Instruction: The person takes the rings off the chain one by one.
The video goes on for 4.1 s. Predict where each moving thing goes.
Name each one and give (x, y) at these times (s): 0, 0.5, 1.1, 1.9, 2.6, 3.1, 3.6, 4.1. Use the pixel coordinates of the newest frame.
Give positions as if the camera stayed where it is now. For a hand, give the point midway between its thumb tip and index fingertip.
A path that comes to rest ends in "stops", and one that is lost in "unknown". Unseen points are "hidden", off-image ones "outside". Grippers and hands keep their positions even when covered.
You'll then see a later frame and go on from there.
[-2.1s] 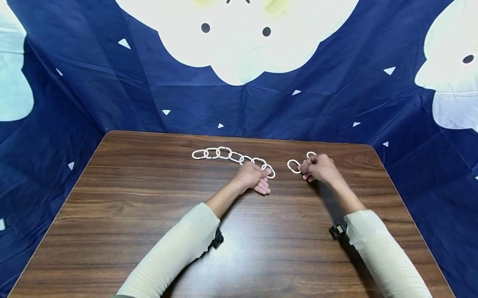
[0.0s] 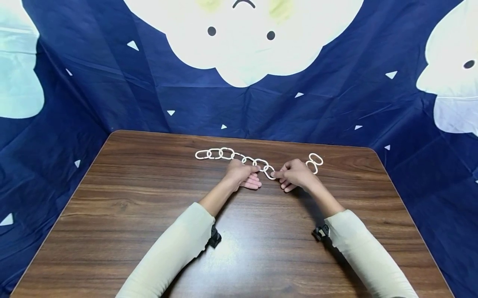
right hand: (269, 177) (269, 179) (273, 181) (274, 172) (271, 170) (264, 171) (261, 170) (260, 171)

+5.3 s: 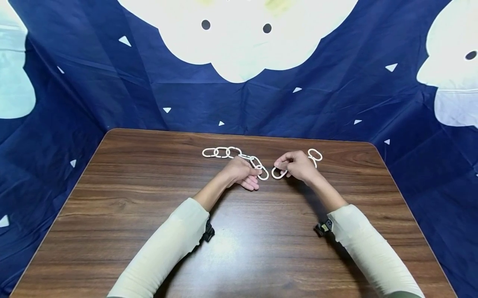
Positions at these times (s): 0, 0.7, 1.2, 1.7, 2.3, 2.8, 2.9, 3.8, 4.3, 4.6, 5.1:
white plastic ring chain: (237, 154) (237, 155) (237, 155) (237, 155) (237, 155) (231, 153) (231, 153) (231, 153) (225, 153) stops
white oval plastic ring: (279, 172) (285, 169) (288, 169) (288, 170) (287, 170) hidden hidden hidden hidden hidden hidden
left hand: (254, 175) (253, 176) (253, 177) (253, 178) (252, 176) (248, 169) (247, 165) (249, 156) stops
right hand: (270, 166) (278, 164) (281, 164) (280, 164) (275, 169) (270, 173) (269, 174) (266, 175) stops

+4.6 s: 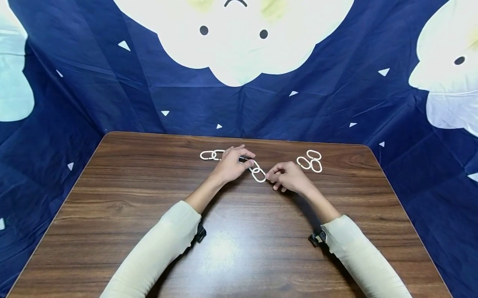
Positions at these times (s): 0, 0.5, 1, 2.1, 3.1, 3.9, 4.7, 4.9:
white plastic ring chain: (223, 155) (223, 155) (224, 155) (222, 161) (231, 170) stops
white oval plastic ring: (258, 175) (258, 175) (258, 175) (264, 170) (261, 169) (259, 167) stops
right hand: (261, 177) (259, 178) (258, 179) (264, 170) (257, 169) (254, 170) (254, 167) (254, 166)

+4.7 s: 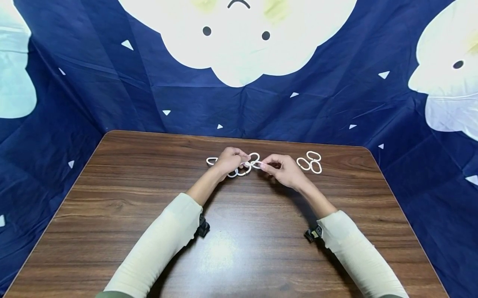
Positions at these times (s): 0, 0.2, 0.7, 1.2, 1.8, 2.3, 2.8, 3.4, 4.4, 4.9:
white oval plastic ring: (258, 166) (258, 165) (258, 166) (258, 167) (258, 168) (259, 169) (261, 173) (268, 173) (286, 176) (292, 183)
white oval plastic ring: (252, 159) (253, 160) (253, 160) (253, 161) (253, 162) (254, 163) (253, 162) (255, 169) (255, 171) (252, 176)
right hand: (254, 168) (254, 166) (252, 164) (251, 165) (252, 165) (252, 167) (254, 170) (261, 171) (286, 177) (291, 183)

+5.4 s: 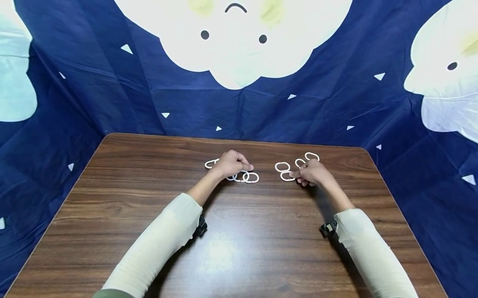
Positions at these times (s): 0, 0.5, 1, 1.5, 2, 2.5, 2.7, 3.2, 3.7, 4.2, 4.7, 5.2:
white oval plastic ring: (251, 177) (251, 177) (251, 177) (251, 177) (251, 177) (251, 177) (251, 177) (251, 177) (251, 177) (252, 175) (255, 170) (254, 167)
left hand: (245, 169) (245, 169) (243, 167) (241, 169) (239, 171) (239, 172) (238, 172) (236, 175) (237, 174) (237, 170) stops
right hand: (288, 177) (290, 173) (290, 173) (285, 174) (271, 177) (261, 176) (257, 176) (250, 175) (248, 175) (250, 175) (251, 171) (249, 168)

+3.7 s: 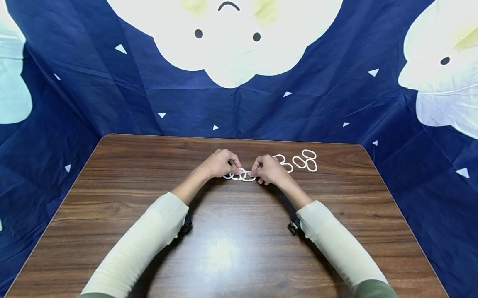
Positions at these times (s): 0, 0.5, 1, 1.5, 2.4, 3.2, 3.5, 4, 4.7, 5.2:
white oval plastic ring: (248, 175) (249, 174) (252, 168) (251, 165) (252, 164) (255, 168) (258, 168) (261, 167) stops
right hand: (245, 174) (247, 174) (248, 169) (246, 167) (249, 166) (252, 169) (254, 170) (259, 169) stops

